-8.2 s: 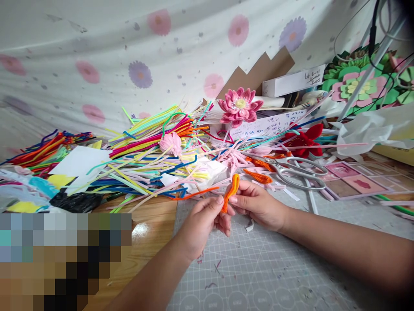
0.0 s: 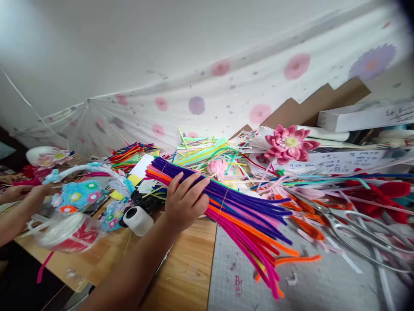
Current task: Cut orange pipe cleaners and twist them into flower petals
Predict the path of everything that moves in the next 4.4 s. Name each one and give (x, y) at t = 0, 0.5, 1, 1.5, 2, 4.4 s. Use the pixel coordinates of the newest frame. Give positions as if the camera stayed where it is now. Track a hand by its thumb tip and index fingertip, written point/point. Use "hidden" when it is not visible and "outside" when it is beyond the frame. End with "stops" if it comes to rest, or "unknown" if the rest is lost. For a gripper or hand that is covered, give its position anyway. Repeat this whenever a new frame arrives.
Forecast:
bundle of multicolored pipe cleaners: (219, 206) (267, 174) (293, 214) (287, 243) (284, 240) (227, 117)
left hand: (205, 194)/(207, 200) (232, 201)/(243, 185) (307, 225)/(275, 189) (280, 220)/(266, 192) (288, 238)/(266, 201) (218, 139)/(214, 119)

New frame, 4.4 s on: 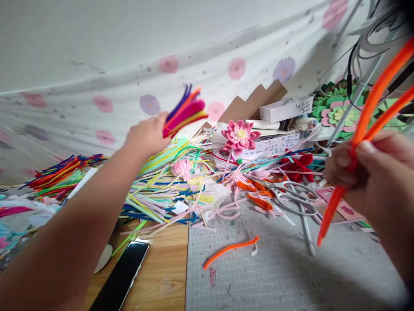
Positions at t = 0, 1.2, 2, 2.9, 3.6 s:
long orange pipe cleaner: (359, 138) (282, 205) (250, 138) (240, 181) (232, 183)
long orange pipe cleaner: (369, 138) (237, 224) stops
left hand: (172, 141)/(165, 121) (226, 262)/(221, 230) (225, 182)/(225, 174) (244, 187)/(246, 203) (223, 178)/(242, 201)
right hand: (349, 146)/(367, 144) (326, 157)/(330, 166) (263, 188)/(256, 177) (238, 180)/(241, 177) (230, 186)/(230, 188)

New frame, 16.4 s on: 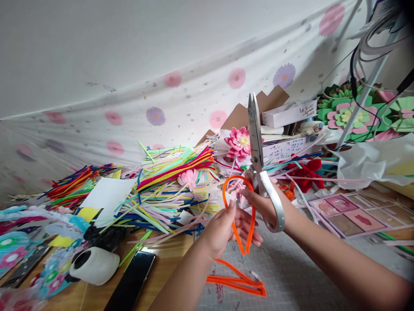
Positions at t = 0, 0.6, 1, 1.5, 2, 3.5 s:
long orange pipe cleaner: (237, 178) (239, 183) (235, 186) (233, 187) (228, 177) (224, 190)
large silver scissors: (261, 171) (259, 179) (252, 184) (252, 184) (264, 174) hidden
left hand: (233, 198)/(258, 225) (243, 205)/(269, 234) (247, 209)/(272, 232) (254, 220)/(271, 250) (245, 205)/(237, 219) (232, 208)/(227, 217)
right hand: (242, 189)/(243, 182) (243, 200)/(248, 196) (244, 204)/(243, 199) (241, 209)/(242, 202) (257, 192)/(252, 191) unknown

